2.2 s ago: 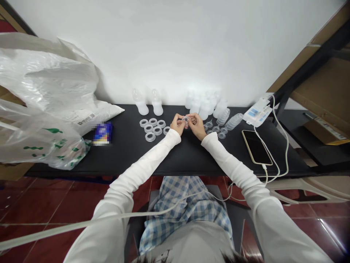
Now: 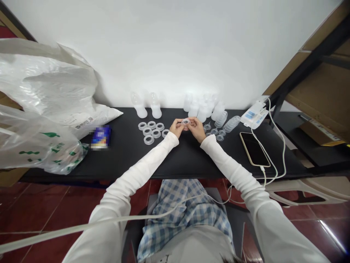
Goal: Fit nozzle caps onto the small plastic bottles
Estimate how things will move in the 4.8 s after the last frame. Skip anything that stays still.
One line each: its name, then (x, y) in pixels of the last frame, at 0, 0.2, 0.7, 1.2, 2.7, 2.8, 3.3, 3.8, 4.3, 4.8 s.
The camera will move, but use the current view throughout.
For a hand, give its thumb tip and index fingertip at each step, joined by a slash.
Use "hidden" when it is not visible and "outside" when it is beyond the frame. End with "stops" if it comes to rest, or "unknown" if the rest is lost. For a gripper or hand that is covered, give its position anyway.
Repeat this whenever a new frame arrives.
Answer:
white screw collar ring: (185, 122) (185, 122) (185, 122) (186, 121) (215, 118) (215, 117) (203, 112) (193, 115) (198, 122) (199, 122)
clear silicone nipple: (185, 123) (185, 122) (185, 123) (186, 123) (217, 118) (217, 117) (208, 111) (198, 113) (201, 117) (204, 120)
frosted plastic bottle: (188, 104) (188, 104) (188, 104) (188, 104) (188, 104) (196, 105) (194, 110) (177, 121) (184, 125) (188, 123)
left hand: (188, 123)/(183, 122) (188, 122)/(184, 121) (187, 121)/(183, 121) (187, 119)/(183, 122) (193, 112)/(184, 100) (194, 112)/(186, 103) (190, 124)/(190, 111) (181, 110)/(185, 126) (189, 127)/(190, 124) (186, 126)/(192, 116)
right hand: (184, 123)/(187, 120) (183, 124)/(187, 120) (184, 122)/(186, 120) (186, 120)/(186, 119) (209, 118)/(210, 116) (209, 117)/(211, 114) (205, 114)/(205, 110) (195, 116)/(194, 113) (190, 125)/(193, 120) (205, 111)/(203, 116)

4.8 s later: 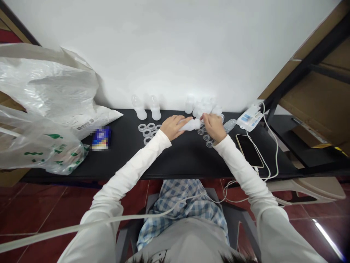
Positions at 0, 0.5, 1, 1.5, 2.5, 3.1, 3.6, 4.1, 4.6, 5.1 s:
white screw collar ring: (197, 124) (185, 122) (191, 127) (188, 118) (162, 105) stops
clear silicone nipple: (202, 123) (191, 121) (196, 125) (179, 113) (162, 100) stops
frosted plastic bottle: (187, 126) (172, 124) (176, 136) (178, 122) (163, 113) stops
clear dome cap: (232, 123) (235, 114) (196, 126) (192, 116) (162, 99) stops
white screw collar ring: (142, 128) (142, 128) (142, 128) (142, 128) (142, 127) (139, 122) (184, 121) (186, 122) (183, 122) (183, 123)
clear silicone nipple: hidden hidden hidden hidden (201, 132) (201, 129) (200, 127) (187, 122) (184, 124) (184, 125)
left hand: (185, 128)/(190, 118) (177, 130)/(177, 115) (182, 128)/(186, 136) (184, 126)/(182, 115) (138, 131)/(145, 122) (144, 123)/(141, 119) (180, 120)/(185, 121) (184, 118)/(184, 119) (185, 118)/(182, 121) (186, 120)/(183, 122)
right hand: (203, 114)/(201, 119) (239, 107)/(237, 107) (203, 123)/(192, 120) (189, 106)/(190, 112) (162, 112)/(165, 100) (194, 129)/(195, 130) (199, 130)/(198, 127) (187, 119)/(188, 119) (184, 120)/(183, 120) (184, 122)/(184, 121)

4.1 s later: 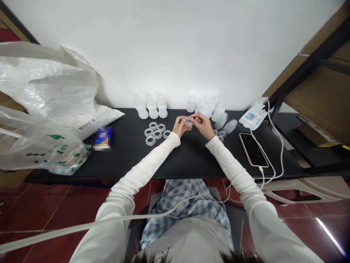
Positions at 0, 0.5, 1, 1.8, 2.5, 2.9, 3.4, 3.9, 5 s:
white screw collar ring: (189, 121) (185, 121) (185, 122) (187, 123) (187, 123) (186, 123) (188, 123) (187, 124) (223, 122)
clear silicone nipple: (189, 121) (186, 123) (186, 124) (187, 125) (188, 125) (187, 125) (188, 124) (187, 125) (225, 122)
left hand: (186, 117)/(186, 118) (187, 117)/(184, 120) (188, 119)/(185, 121) (188, 122)/(186, 122) (190, 124)/(185, 122) (187, 126)/(185, 122) (189, 126)/(187, 122) (190, 123)/(186, 123) (195, 104)/(189, 98)
right hand: (189, 118)/(190, 118) (186, 119)/(184, 119) (186, 121)/(186, 120) (187, 123)/(187, 122) (187, 123)/(187, 121) (186, 124)/(188, 123) (185, 124)/(190, 123) (187, 123)/(190, 124) (223, 124)/(222, 120)

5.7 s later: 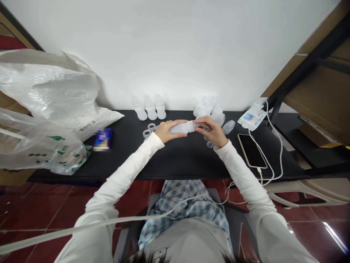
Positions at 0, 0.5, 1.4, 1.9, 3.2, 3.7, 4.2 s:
clear dome cap: (221, 117) (221, 117) (225, 114) (226, 112) (197, 130) (194, 123) hidden
left hand: (187, 135)/(187, 121) (192, 136)/(190, 122) (188, 134)/(185, 123) (183, 136)/(180, 124) (191, 135)/(190, 129) (189, 133)/(187, 123) (187, 135)/(186, 120)
right hand: (195, 129)/(193, 123) (195, 119)/(198, 130) unknown

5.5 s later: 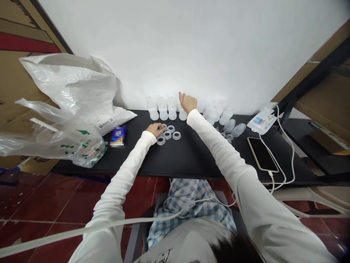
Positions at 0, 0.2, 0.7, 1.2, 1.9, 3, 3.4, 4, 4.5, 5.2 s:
white screw collar ring: (163, 127) (162, 128) (191, 124) (194, 127) stops
clear silicone nipple: hidden hidden hidden (214, 133) (194, 126) (193, 130) stops
left hand: (164, 130)/(164, 129) (164, 129)/(162, 129) (187, 121)/(192, 123) (188, 124)/(194, 126) (191, 122)/(190, 126) (196, 126)/(191, 126) (197, 128)/(192, 126) stops
right hand: (179, 94)/(183, 98) (181, 95)/(187, 93) (211, 131)/(212, 130) (215, 131)/(214, 127) (195, 125)/(195, 124) (194, 127)/(194, 129) (194, 128)/(195, 128) (194, 127)/(195, 127) (193, 130)/(196, 128) (192, 129)/(196, 128)

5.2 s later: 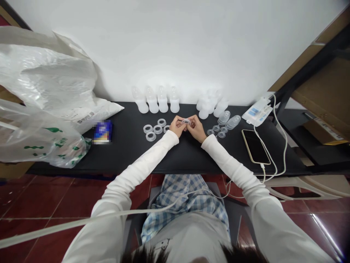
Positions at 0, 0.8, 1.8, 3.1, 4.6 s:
white screw collar ring: (186, 121) (187, 121) (191, 122) (202, 115) hidden
clear silicone nipple: (186, 123) (187, 123) (192, 123) (207, 115) hidden
frosted plastic bottle: (204, 110) (204, 110) (204, 110) (188, 122) (194, 124)
left hand: (190, 123)/(183, 122) (189, 120)/(184, 121) (194, 122)/(186, 121) (193, 125)/(194, 119) (197, 130)/(197, 116)
right hand: (185, 122)/(189, 121) (187, 120)/(189, 121) (194, 121)/(195, 115) (206, 120)/(205, 113) (203, 113)/(202, 121)

